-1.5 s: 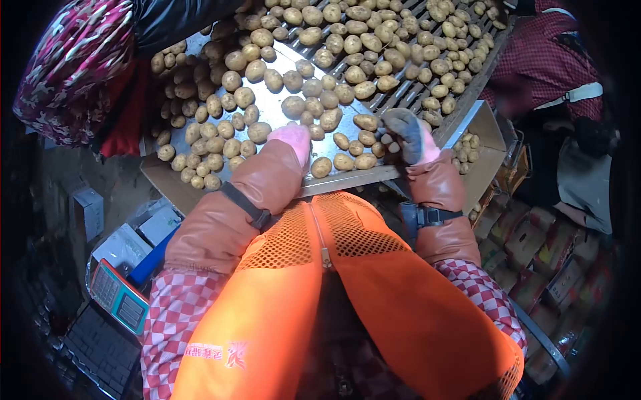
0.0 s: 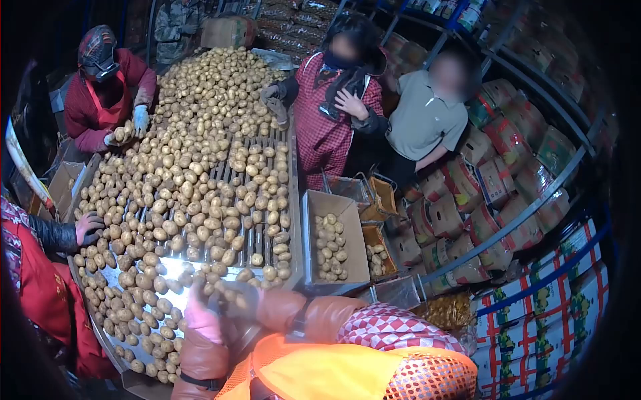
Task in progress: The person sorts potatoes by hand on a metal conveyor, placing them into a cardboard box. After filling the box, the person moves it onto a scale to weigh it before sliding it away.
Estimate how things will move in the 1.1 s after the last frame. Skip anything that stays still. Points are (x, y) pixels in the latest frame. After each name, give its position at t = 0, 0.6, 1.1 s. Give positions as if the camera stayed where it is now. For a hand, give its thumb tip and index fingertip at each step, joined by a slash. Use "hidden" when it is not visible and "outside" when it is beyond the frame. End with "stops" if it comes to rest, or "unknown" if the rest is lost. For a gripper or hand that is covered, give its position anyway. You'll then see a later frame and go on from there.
handful of yellow-brown potatoes: (220, 294) (229, 286) (233, 280)
right hand: (226, 288)/(215, 289) (238, 273)/(218, 271) (237, 299)/(220, 273)

